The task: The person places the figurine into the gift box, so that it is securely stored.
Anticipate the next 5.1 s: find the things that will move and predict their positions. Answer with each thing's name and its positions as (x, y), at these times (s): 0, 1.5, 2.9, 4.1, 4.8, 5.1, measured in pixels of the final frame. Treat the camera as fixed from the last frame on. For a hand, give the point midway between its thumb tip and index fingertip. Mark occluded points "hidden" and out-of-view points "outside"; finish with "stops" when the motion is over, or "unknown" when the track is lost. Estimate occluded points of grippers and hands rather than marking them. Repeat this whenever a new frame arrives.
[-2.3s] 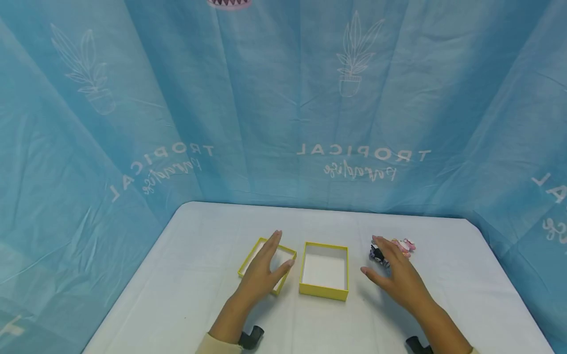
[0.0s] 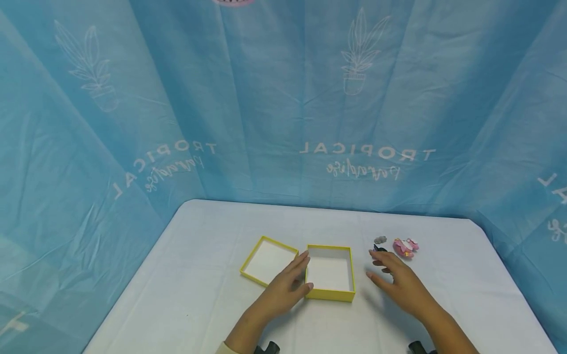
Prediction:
right hand: (356, 260) (382, 268) (384, 272) (383, 270) (388, 267) (387, 265)

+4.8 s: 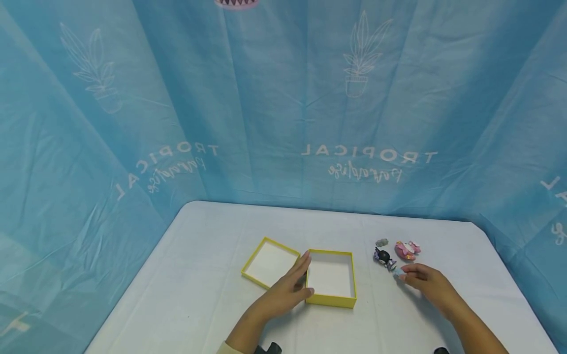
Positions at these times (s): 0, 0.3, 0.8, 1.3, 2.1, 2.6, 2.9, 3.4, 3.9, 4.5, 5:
small light blue figurine: (399, 272) (398, 271) (397, 269) (395, 268) (390, 271) (388, 271) (386, 270) (382, 270) (377, 270) (371, 269) (364, 266)
right hand: (389, 269) (388, 268) (385, 266) (382, 263) (374, 265) (369, 267) (369, 267) (367, 264) (365, 265) (358, 265) (353, 265)

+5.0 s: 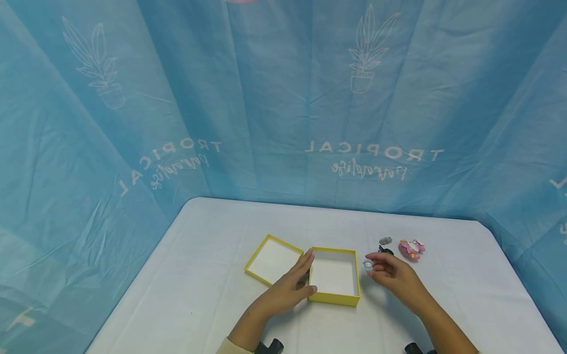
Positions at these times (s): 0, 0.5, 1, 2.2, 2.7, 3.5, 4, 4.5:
small light blue figurine: (368, 265) (360, 263) (351, 259) (330, 259) (322, 263) (322, 268) stops
right hand: (357, 263) (349, 261) (340, 257) (321, 256) (313, 259) (312, 265) stops

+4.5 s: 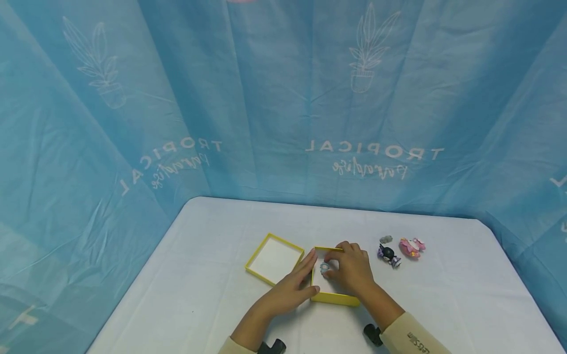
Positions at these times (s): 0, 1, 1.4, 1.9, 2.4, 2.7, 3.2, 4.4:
right hand: (315, 266) (314, 263) (314, 258) (315, 253) (324, 245) (332, 242) (346, 237) (370, 239)

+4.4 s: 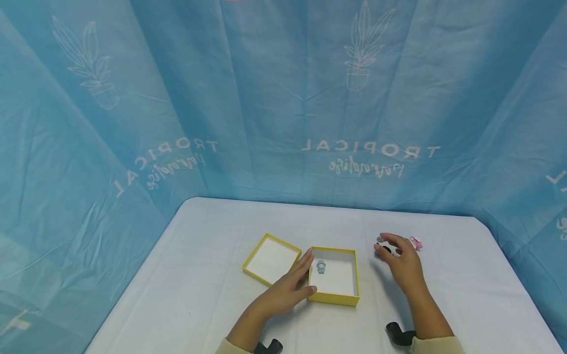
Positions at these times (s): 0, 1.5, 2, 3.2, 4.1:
black and purple Kuromi figurine: (387, 250) (386, 253) (386, 253) (379, 254) (373, 252)
right hand: (367, 238) (370, 251) (371, 252) (368, 250) (362, 246)

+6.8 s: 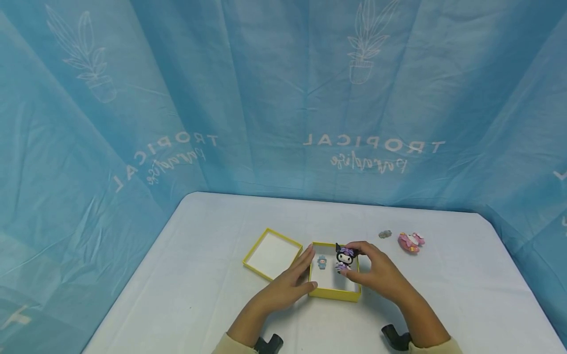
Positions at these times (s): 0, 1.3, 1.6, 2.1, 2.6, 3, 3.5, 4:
black and purple Kuromi figurine: (345, 259) (328, 271) (327, 272) (324, 275) stops
right hand: (333, 257) (316, 270) (315, 273) stops

